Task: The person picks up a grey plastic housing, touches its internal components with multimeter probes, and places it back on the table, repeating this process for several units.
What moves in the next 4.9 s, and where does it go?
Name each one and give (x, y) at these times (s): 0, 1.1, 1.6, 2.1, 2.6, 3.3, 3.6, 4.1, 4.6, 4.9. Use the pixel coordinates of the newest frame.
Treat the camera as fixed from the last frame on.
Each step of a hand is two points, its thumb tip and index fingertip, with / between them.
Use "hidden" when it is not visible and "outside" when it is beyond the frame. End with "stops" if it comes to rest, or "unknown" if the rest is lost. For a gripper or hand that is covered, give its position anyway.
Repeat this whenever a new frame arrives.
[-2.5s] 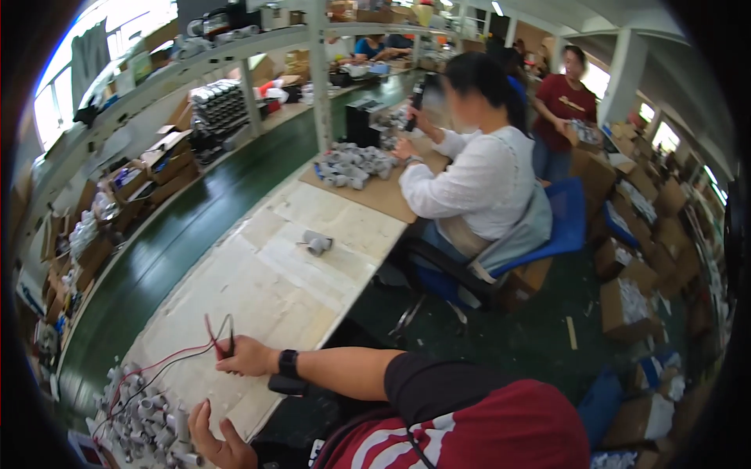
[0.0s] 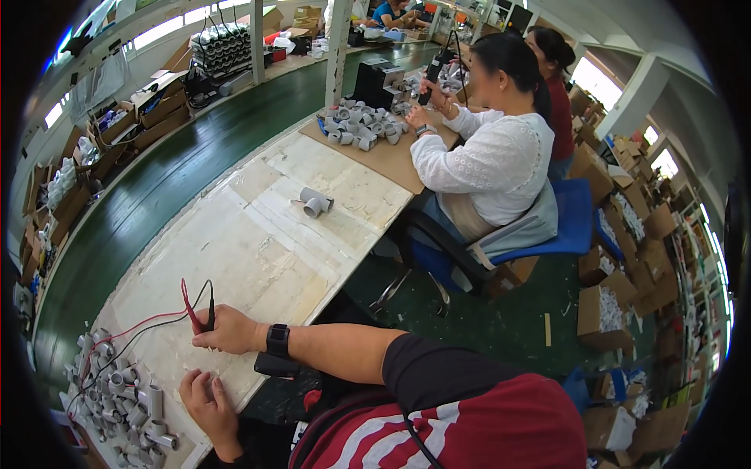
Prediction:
red and black test probes: hidden (200, 315) (215, 305) (218, 300) (220, 296) (223, 301) (210, 319) (210, 321) (211, 325) (212, 328)
grey plastic housing: (315, 203) (315, 203) (310, 198) (305, 191) (183, 375) (190, 365) stops
left hand: (212, 382)/(206, 378) (322, 309)/(320, 282) (322, 204)/(324, 193) (313, 202)/(297, 196) (177, 380)/(164, 364) (202, 371)/(181, 361) stops

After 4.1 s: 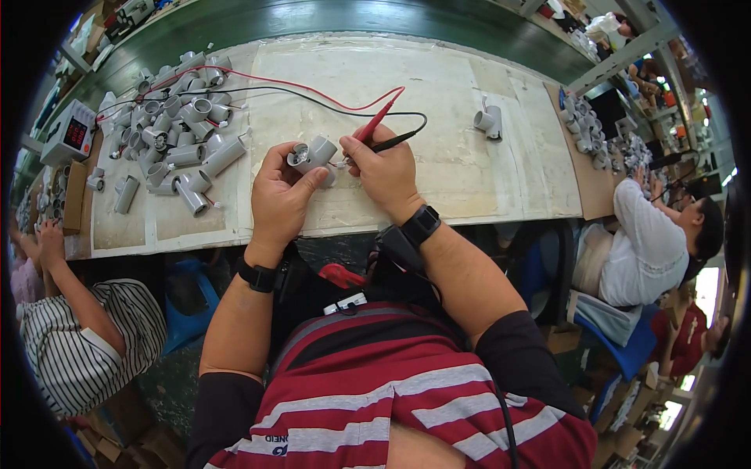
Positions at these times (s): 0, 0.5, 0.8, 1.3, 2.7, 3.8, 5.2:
red and black test probes: (372, 137) (367, 141) (364, 145) (355, 143) (390, 139) (366, 138) (363, 146)
grey plastic housing: (313, 157) (311, 159) (311, 161) (308, 162) (318, 160) (135, 197) (135, 197)
grey plastic housing: (489, 121) (489, 121) (489, 121) (489, 121) (489, 121) (489, 121) (295, 195)
left hand: (323, 170)/(307, 147) (322, 173)/(306, 149) (319, 175)/(303, 150) (308, 175)/(297, 150) (323, 179)/(305, 155) (473, 214)/(487, 168) (307, 201)/(287, 168)
right hand: (344, 139)/(349, 144) (342, 144)/(348, 147) (342, 144)/(350, 148) (338, 146)/(348, 149) (361, 138)/(362, 144) (346, 146)/(351, 139) (336, 151)/(340, 154)

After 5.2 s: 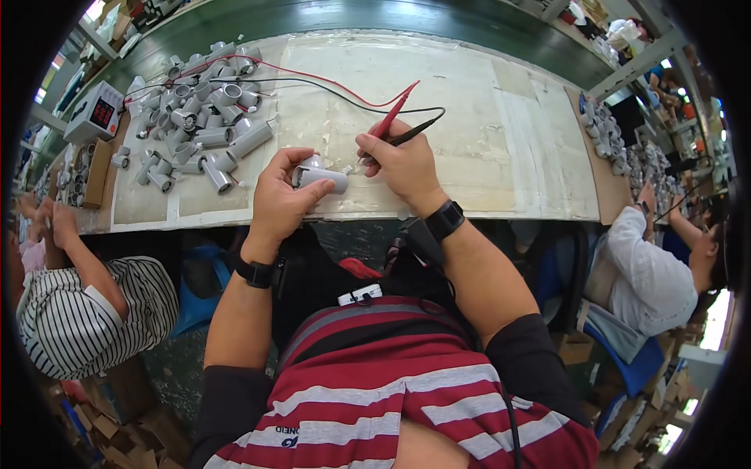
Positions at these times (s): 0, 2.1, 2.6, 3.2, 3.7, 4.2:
grey plastic housing: (320, 178) (321, 177) (320, 178) (285, 188) (166, 192) hidden
left hand: (332, 183)/(315, 151) (339, 189)/(322, 152) (341, 189)/(322, 156) (305, 193)/(282, 162) (178, 194)/(159, 171) (174, 164)/(151, 138)

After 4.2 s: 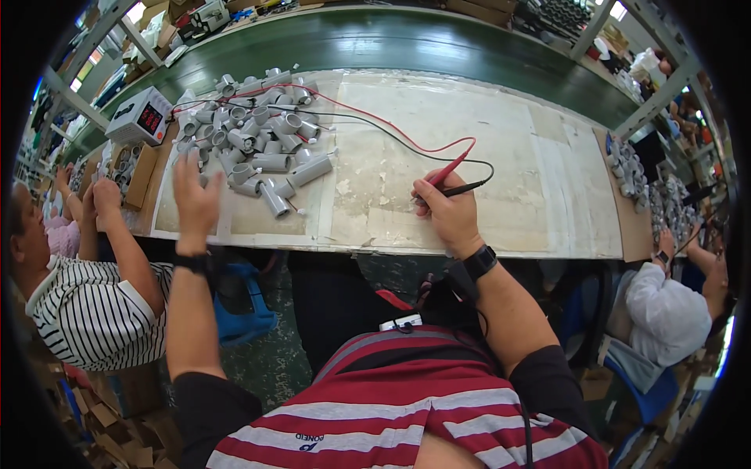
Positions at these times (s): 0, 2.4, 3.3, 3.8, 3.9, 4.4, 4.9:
red and black test probes: (442, 184) (418, 186) (414, 173) (430, 178) stops
left hand: (229, 180)/(209, 151) (188, 334)/(84, 257) (328, 285)/(280, 150) (368, 234)/(373, 209) (359, 222)/(365, 201) (360, 213)/(359, 203) (357, 214)/(357, 205)
right hand: (422, 183)/(424, 183) (404, 192)/(407, 188) (397, 183)/(404, 180) (419, 187)/(427, 185) stops

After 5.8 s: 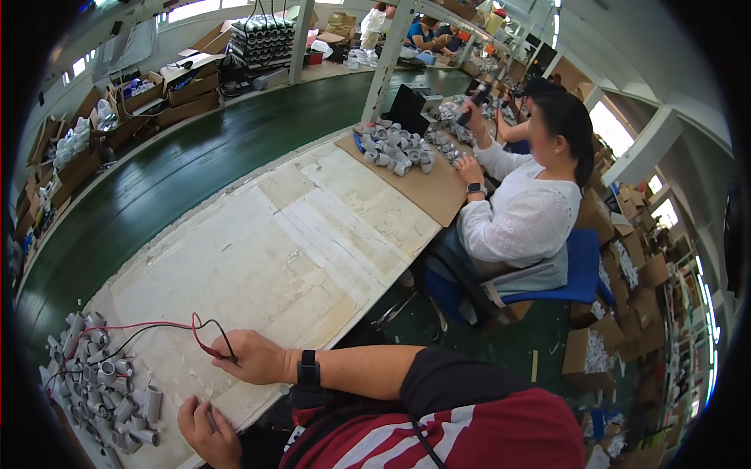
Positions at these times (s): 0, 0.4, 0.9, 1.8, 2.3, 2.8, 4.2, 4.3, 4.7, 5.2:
red and black test probes: (223, 354) (222, 357) (223, 353) (243, 331) (242, 337) (222, 340) (203, 341) (207, 340) (227, 334) (231, 334)
grey plastic housing: hidden hidden hidden hidden (343, 216) (343, 216) (315, 344) (256, 372) (201, 406) (224, 404)
left hand: (211, 416)/(204, 408) (210, 414)/(203, 407) (212, 412)/(205, 405) (218, 404)/(208, 399) (202, 407)/(184, 398) (315, 387)/(307, 360) (316, 366)/(291, 316) (269, 382)/(235, 342) (211, 403)/(190, 392) (231, 405)/(213, 387)
right hand: (217, 364)/(220, 357) (217, 366)/(221, 358) (218, 362)/(221, 355) (228, 344)/(234, 343) (230, 348)/(235, 347) (215, 349)/(221, 344) (217, 365)/(207, 357) (225, 347)/(220, 341) (220, 349)/(225, 344) (221, 349)/(227, 344)

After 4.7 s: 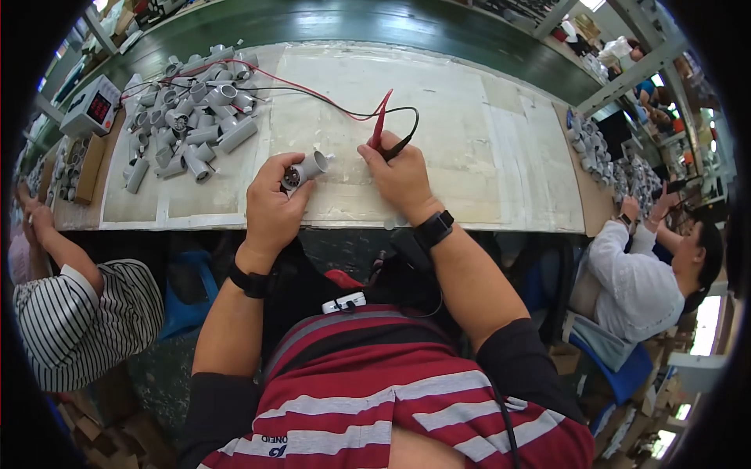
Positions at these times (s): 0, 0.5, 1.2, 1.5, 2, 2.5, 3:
red and black test probes: (383, 144) (387, 146) (386, 147) (380, 156) (360, 182) (355, 186) (355, 191)
grey plastic housing: (304, 171) (328, 188) (334, 192) (326, 221) (324, 233) stops
left hand: (309, 182)/(301, 157) (324, 200)/(329, 170) (349, 205)/(328, 174) (333, 230)/(322, 198) (329, 241)/(322, 214) stops
right hand: (365, 149)/(371, 151) (367, 149)/(373, 152) (366, 149)/(372, 148) (357, 159)/(361, 162) (333, 193)/(343, 193) (329, 198)/(341, 195) (328, 199)/(340, 195)

